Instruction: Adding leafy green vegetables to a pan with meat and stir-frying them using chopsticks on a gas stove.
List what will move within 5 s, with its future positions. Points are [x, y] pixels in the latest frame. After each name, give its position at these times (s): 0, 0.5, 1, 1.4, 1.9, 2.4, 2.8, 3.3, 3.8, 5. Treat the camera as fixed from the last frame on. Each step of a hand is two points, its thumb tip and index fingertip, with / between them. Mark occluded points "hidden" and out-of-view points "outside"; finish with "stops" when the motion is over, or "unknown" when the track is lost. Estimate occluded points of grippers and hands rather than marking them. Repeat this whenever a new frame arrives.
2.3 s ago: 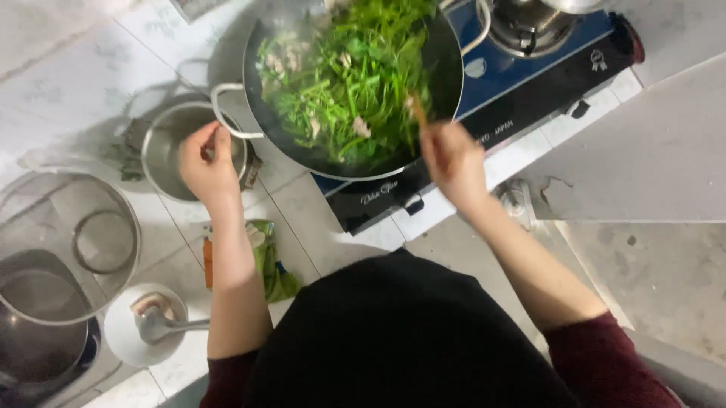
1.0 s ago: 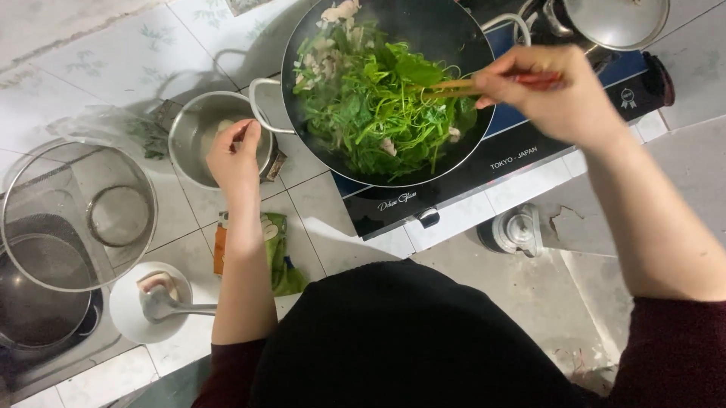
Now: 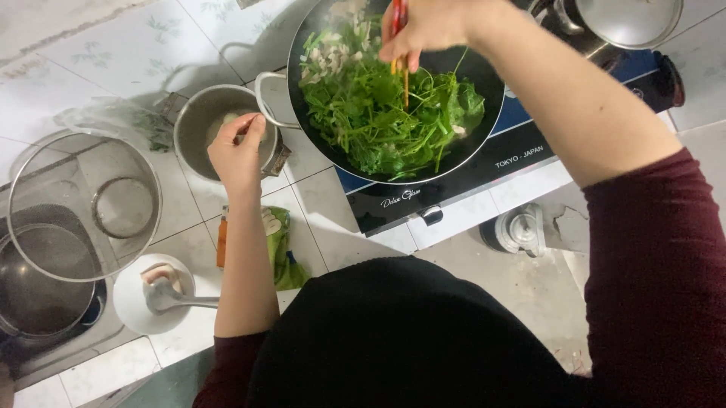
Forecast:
wooden chopstick with red end: [396, 34] [443, 120] [433, 140] [451, 145] [394, 119] [498, 131] [449, 135] [529, 20] outside [447, 133]
wooden chopstick with red end: [405, 48] [441, 125] [431, 145] [456, 152] [392, 123] [497, 146] [451, 148] [537, 35] outside [447, 139]
leafy greens with meat pieces: [388, 102] [384, 93] [382, 92] [378, 89] [393, 80] [394, 87] [386, 82] stops
right hand: [380, 61]/[391, 63] [428, 123]/[426, 118] [422, 143]/[418, 144] [429, 147]/[429, 149] [392, 122]/[386, 123] [493, 124]/[489, 131] [449, 128]/[445, 134] outside/[547, 7] outside [445, 135]/[446, 136]

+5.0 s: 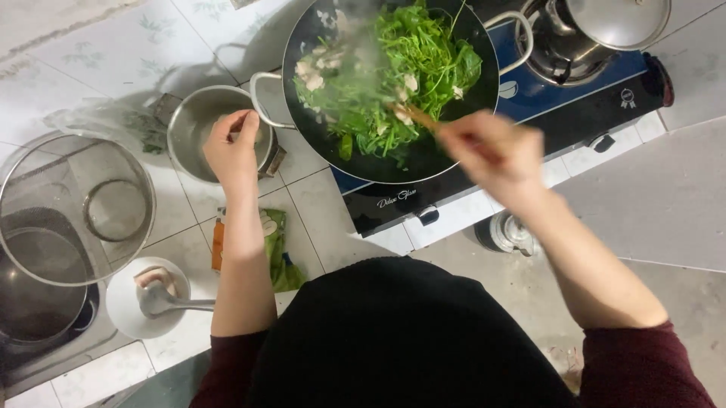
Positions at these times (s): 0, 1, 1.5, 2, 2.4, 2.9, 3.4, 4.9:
wooden chopstick with red end: [445, 131] [481, 29] [499, 57] [445, 139] [456, 145] [470, 54] [342, 72] [523, 124]
wooden chopstick with red end: [445, 137] [487, 37] [507, 64] [441, 145] [458, 150] [481, 70] [339, 76] [536, 141]
leafy greens with meat pieces: [388, 79] [388, 88] [398, 97] [388, 81] [387, 88] [381, 98] [411, 83] [404, 84]
left hand: [257, 114]/[253, 114] [255, 113]/[256, 111] [255, 115]/[255, 110] [236, 114]/[233, 110] [228, 133]/[234, 115] [234, 125]/[233, 113] [236, 123]/[237, 114] [251, 110]/[253, 106]
right hand: [442, 133]/[443, 135] [488, 18]/[481, 14] [498, 47]/[495, 44] [438, 153]/[436, 153] [454, 136]/[458, 139] [452, 47]/[452, 57] [347, 84]/[335, 78] [530, 112]/[515, 115]

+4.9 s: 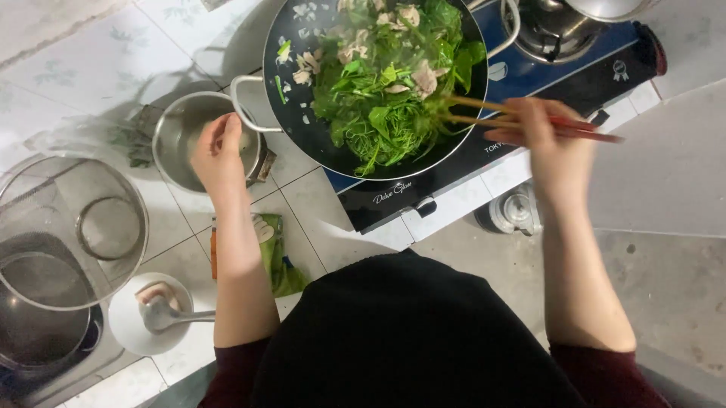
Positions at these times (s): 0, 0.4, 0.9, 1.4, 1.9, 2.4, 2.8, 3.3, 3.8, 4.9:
wooden chopstick with red end: [516, 111] [486, 105] [482, 133] [428, 140] [434, 135] outside outside [496, 59] [444, 116] [397, 159]
wooden chopstick with red end: [530, 128] [493, 118] [483, 145] [436, 148] [444, 143] outside [409, 3] [513, 67] [450, 120] [405, 157]
leafy greens with meat pieces: [389, 79] [376, 75] [375, 84] [373, 94] [373, 86] [377, 71] [382, 92] [376, 100] [374, 87] [372, 89]
left hand: [234, 118]/[235, 114] [238, 114]/[234, 116] [236, 122]/[232, 123] [235, 125]/[238, 123] [235, 124]/[233, 124] [248, 131]/[247, 127] [246, 133]/[244, 130] [234, 129]/[232, 125] [233, 119]/[233, 118] [313, 141]/[311, 120]
right hand: [522, 99]/[507, 102] [484, 87]/[472, 96] [468, 120]/[467, 123] [416, 140]/[420, 139] [422, 139]/[427, 136] outside outside [486, 62]/[485, 59] [433, 121]/[430, 118] [391, 168]/[388, 164]

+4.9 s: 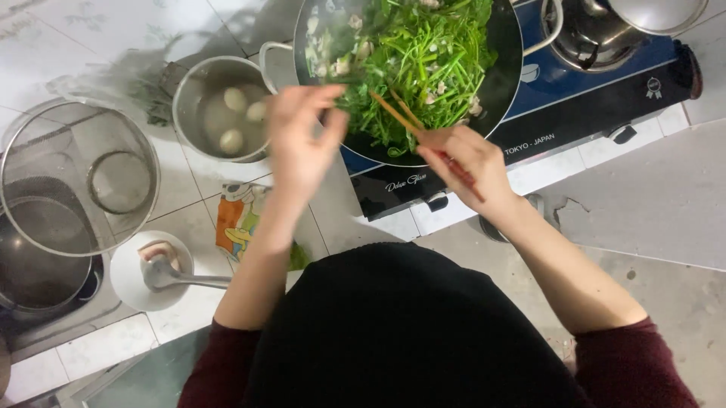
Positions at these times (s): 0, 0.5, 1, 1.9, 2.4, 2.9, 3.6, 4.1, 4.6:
wooden chopstick with red end: [422, 139] [340, 73] [403, 125] [354, 55] [440, 130] [478, 107] [508, 23] [443, 151] [450, 156]
wooden chopstick with red end: [431, 138] [410, 152] [418, 141] [357, 61] [447, 137] [482, 117] [513, 36] [440, 156] [455, 161]
leafy greens with meat pieces: [408, 62] [414, 71] [414, 71] [413, 58] [411, 56] [420, 35] [400, 60] [399, 68] [397, 73]
left hand: [338, 112]/[339, 89] [343, 76]/[341, 71] [367, 132]/[367, 113] [252, 94]/[251, 80] [253, 85]/[248, 79] [264, 80]/[259, 80] [266, 83]/[264, 83] [246, 78]/[245, 84] [251, 80]/[247, 82]
right hand: [415, 148]/[412, 143] [399, 136]/[394, 137] [391, 127]/[393, 127] [347, 47]/[339, 66] [424, 141]/[420, 134] [464, 101]/[462, 102] [511, 19]/[511, 21] [435, 167]/[431, 160] [458, 162]/[451, 158]

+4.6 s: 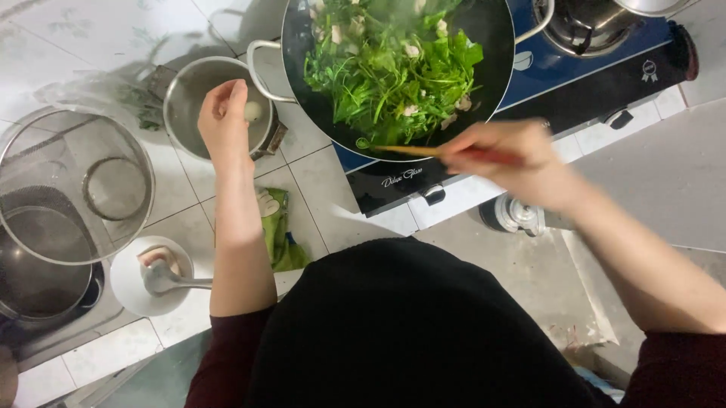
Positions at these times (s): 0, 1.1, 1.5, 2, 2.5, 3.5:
wooden chopstick with red end: [445, 152] outside [481, 51] [459, 142] [436, 119] [324, 114]
wooden chopstick with red end: [450, 156] outside [487, 57] [461, 148] [433, 124] [441, 118]
leafy greens with meat pieces: [388, 70] [391, 45] [389, 70] [391, 66] [385, 46] [385, 47]
left hand: [242, 83]/[238, 86] [261, 97]/[257, 92] [261, 92]/[256, 92] [250, 85]/[250, 88] [253, 85]/[250, 85] [338, 119]/[340, 112]
right hand: [453, 158]/[446, 154] outside [469, 61]/[469, 60] [462, 160]/[457, 154] [432, 130]/[427, 128] [432, 119]/[436, 122]

